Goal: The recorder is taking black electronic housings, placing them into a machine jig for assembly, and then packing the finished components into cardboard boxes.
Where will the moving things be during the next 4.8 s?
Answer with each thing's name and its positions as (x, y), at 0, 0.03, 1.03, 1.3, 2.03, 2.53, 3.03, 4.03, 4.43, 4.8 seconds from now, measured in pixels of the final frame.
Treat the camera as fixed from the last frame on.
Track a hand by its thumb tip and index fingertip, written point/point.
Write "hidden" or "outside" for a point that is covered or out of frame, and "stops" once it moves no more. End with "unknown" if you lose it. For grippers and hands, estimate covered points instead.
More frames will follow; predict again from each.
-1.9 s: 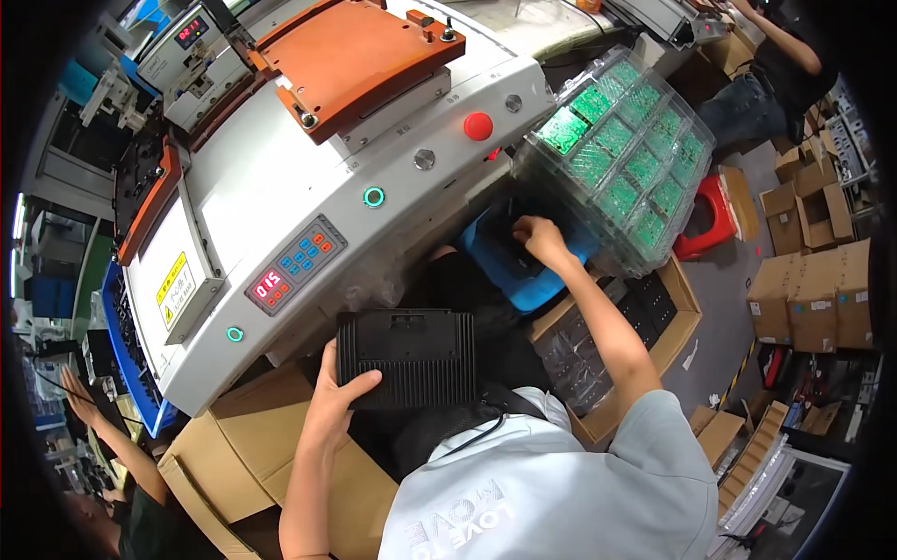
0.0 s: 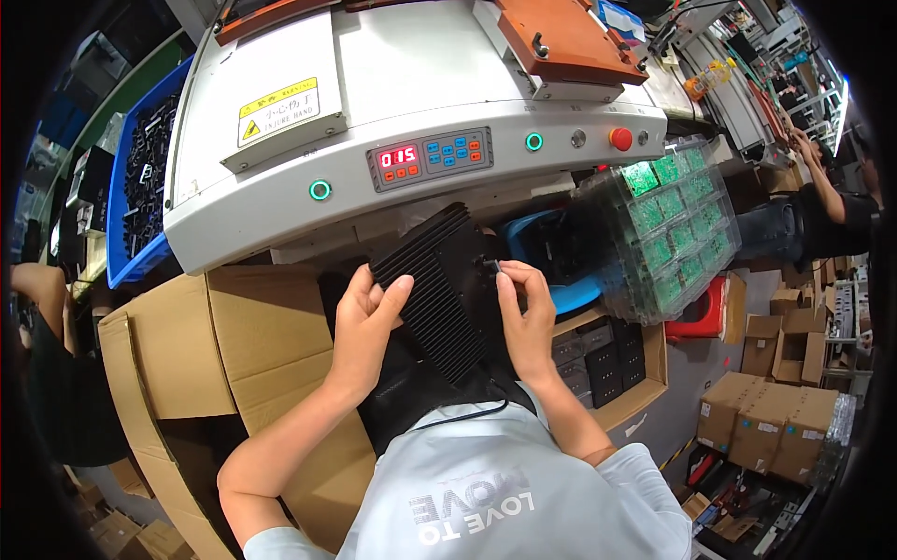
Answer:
black ribbed housing: (439, 291) (441, 291) (402, 324) (361, 308) (387, 337) (469, 321) (403, 343) (547, 11) outside outside
black cover plate: hidden hidden hidden hidden (571, 358) (518, 327) (439, 349) hidden hidden hidden
small black button strip: (488, 265) (489, 264) (449, 315) (412, 297) (443, 321) hidden hidden hidden hidden hidden
left hand: (406, 278)/(405, 272) (407, 281)/(407, 273) (409, 315)/(399, 283) (383, 295)/(384, 283) (426, 304)/(412, 288) (469, 300)/(457, 283) (372, 298)/(396, 298) (342, 304)/(423, 314) (340, 301)/(405, 305) (345, 298)/(400, 295)
right hand: (505, 280)/(507, 273) (503, 279)/(506, 274) (540, 321)/(534, 313) (583, 347)/(583, 349) (594, 365)/(598, 367) (539, 332)/(535, 322) (479, 350)/(455, 339) (587, 17)/(600, 30) outside/(596, 8) outside

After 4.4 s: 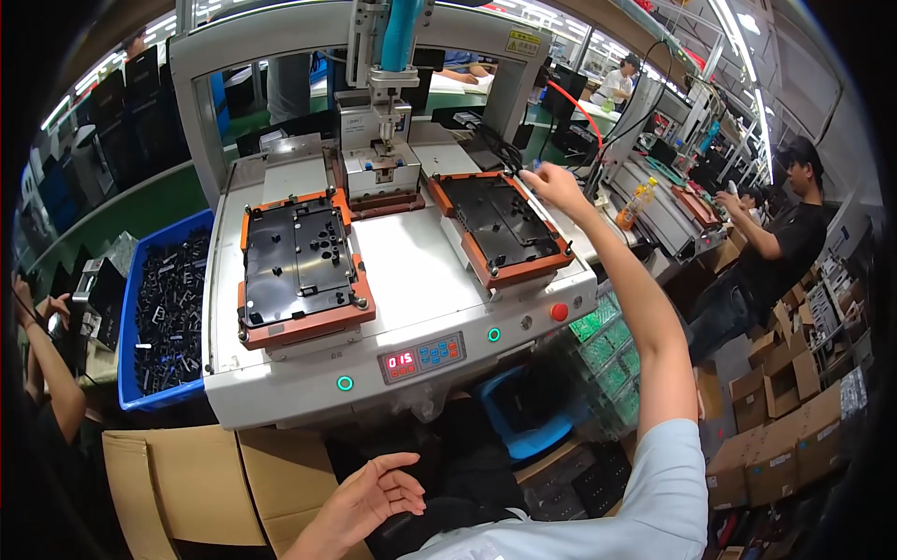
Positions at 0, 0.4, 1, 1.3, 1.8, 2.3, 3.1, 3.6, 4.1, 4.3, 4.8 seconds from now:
black ribbed housing: (297, 260) (297, 260) (297, 260) (297, 260) (297, 260) (297, 260) (289, 262) (527, 192) (591, 253) (569, 232) (634, 261)
black ribbed housing: hidden hidden hidden hidden hidden hidden hidden hidden hidden outside (386, 546)
left hand: (363, 460)/(411, 460) (367, 458)/(406, 453) (369, 464)/(402, 454) (322, 465)/(333, 449) outside (317, 557)/(305, 548) (255, 529)/(240, 527) (227, 551)/(211, 548) unknown
right hand: (515, 176)/(530, 185) (500, 166)/(510, 174) (560, 234)/(565, 238) (546, 273)/(554, 252) (502, 330)/(500, 320) (358, 279)/(364, 258) (301, 259)/(339, 247) (562, 219)/(556, 199) (582, 249)/(581, 262) (579, 240)/(578, 246) (478, 473)/(466, 420)

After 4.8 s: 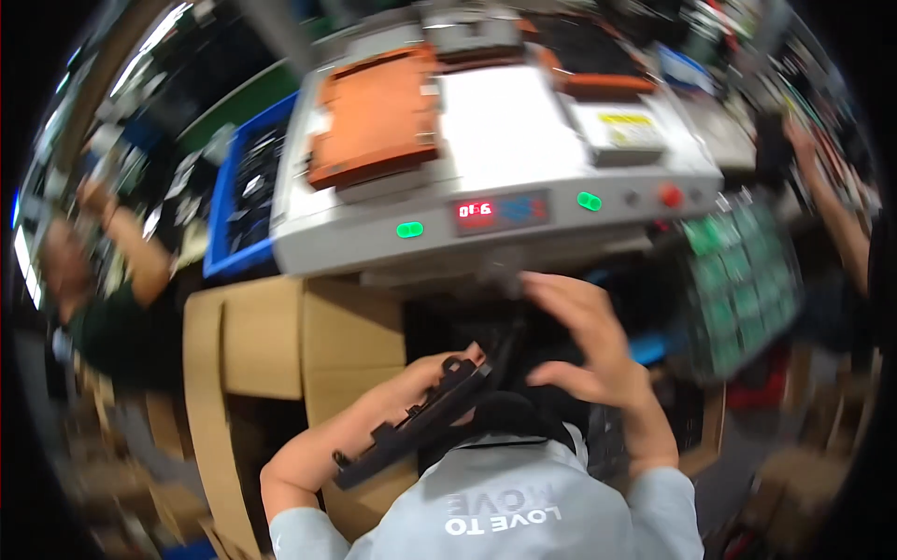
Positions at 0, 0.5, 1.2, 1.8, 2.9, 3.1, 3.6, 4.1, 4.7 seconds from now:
black ribbed housing: (416, 423) (532, 335) (526, 344) (515, 342) (474, 342) (464, 339) (484, 347) (497, 354) (440, 372)
black cover plate: hidden hidden hidden hidden (656, 422) (649, 419) (622, 420) (648, 391) (500, 391)
small black button strip: hidden hidden hidden (535, 321) (481, 333) (473, 328) (489, 347) (518, 377) hidden
left hand: (460, 364)/(467, 380) (473, 335)/(471, 321) (489, 334)/(478, 308) (495, 349)/(486, 316) (462, 331)/(460, 316) (451, 333)/(458, 323) (469, 335)/(461, 311) (476, 323)/(471, 299) (469, 329)/(480, 302)
right hand: (539, 365)/(542, 293) (521, 369)/(510, 357) (644, 301)/(642, 298) (545, 330)/(551, 319) (646, 418)/(649, 438) (637, 407)/(642, 432) (615, 423)/(611, 425) (626, 403)/(655, 375) (550, 389)/(486, 372)

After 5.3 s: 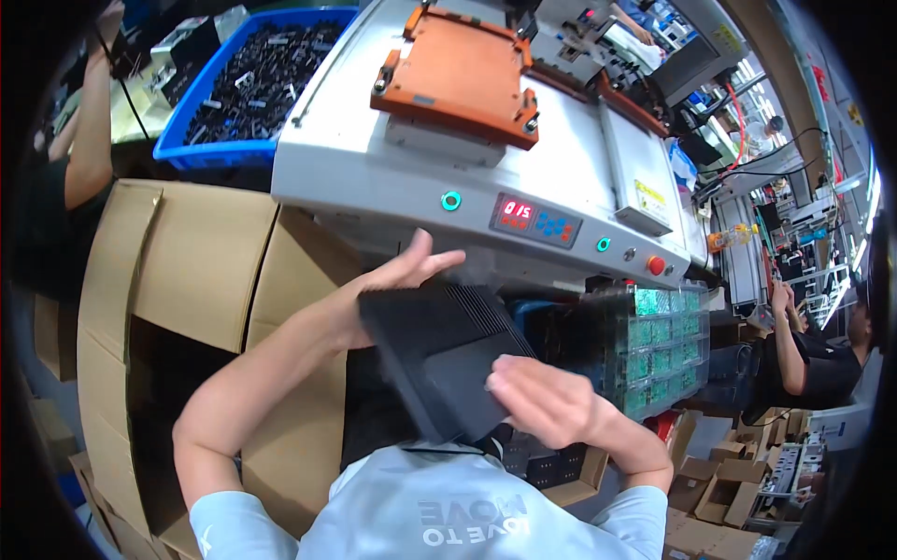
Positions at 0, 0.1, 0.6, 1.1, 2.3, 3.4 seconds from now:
black ribbed housing: (446, 358) (480, 299) (492, 65) (457, 59) (478, 39) (478, 39)
left hand: (429, 247)/(460, 258) (418, 209)/(469, 220) (512, 136)/(510, 66) (488, 165)/(491, 83) (417, 201)/(456, 159) (414, 304)/(421, 295)
right hand: (510, 398)/(503, 372) (570, 351)/(573, 320) (544, 56)/(535, 63) (512, 56)/(534, 74) (508, 111)/(515, 114) (673, 188)/(669, 196)

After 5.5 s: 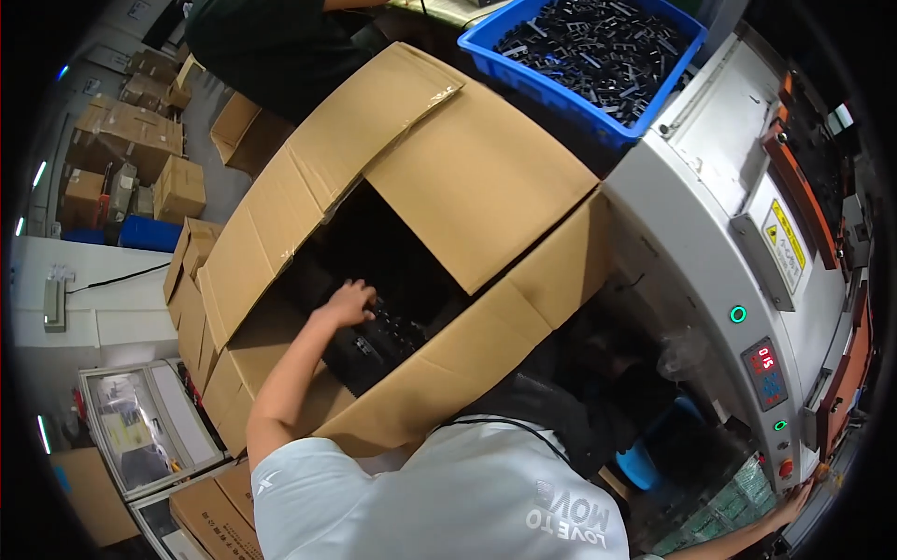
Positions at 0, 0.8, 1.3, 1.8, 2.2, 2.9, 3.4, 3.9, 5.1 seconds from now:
black ribbed housing: (376, 329) (344, 272) (583, 386) (633, 393) (620, 374) (636, 386) (643, 377) (640, 379) (572, 338)
black cover plate: hidden hidden (591, 491) (591, 491) (591, 491) (591, 491) (591, 491) (591, 491) (556, 458)
small black button strip: hidden hidden hidden hidden hidden hidden (680, 436) (678, 429) (603, 377)
left hand: (373, 317)/(373, 301) (332, 279)/(325, 269) (576, 372)/(578, 348) (670, 336)/(652, 382) (643, 393)/(648, 372) (653, 409)/(657, 387) (648, 418)/(660, 390) (643, 421)/(653, 404) (587, 362)/(591, 356)
right hand: (807, 487)/(812, 480) (719, 434)/(723, 417) (684, 476)/(650, 416) (627, 477)/(641, 470) (680, 440)/(683, 438) (669, 417)/(671, 418) (695, 438)/(698, 430) (678, 436)/(684, 435) (555, 439)/(538, 459)

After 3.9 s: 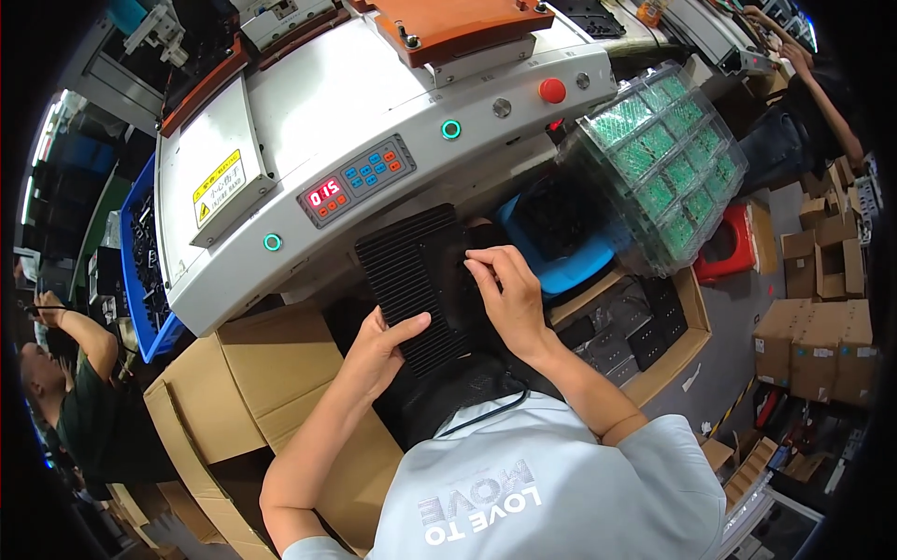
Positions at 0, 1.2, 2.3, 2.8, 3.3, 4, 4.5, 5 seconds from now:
black ribbed housing: (421, 290) (378, 345) (403, 339) (446, 307) (384, 317) outside (459, 4) (462, 6)
black cover plate: (576, 333) (572, 336) (423, 346) hidden hidden hidden hidden hidden
small black button strip: (467, 263) (421, 323) hidden hidden hidden hidden hidden hidden
left hand: (428, 318)/(425, 296) (375, 352)/(382, 340) (373, 334)/(391, 331) (344, 327)/(394, 339) (370, 346)/(380, 315) (360, 350)/(383, 297) (350, 343)/(378, 297) (354, 340)/(381, 310)
right hand: (476, 264)/(477, 254) (550, 334)/(569, 353) (468, 323)/(432, 322) (474, 337)/(460, 300) (443, 294)/(433, 278) outside outside outside

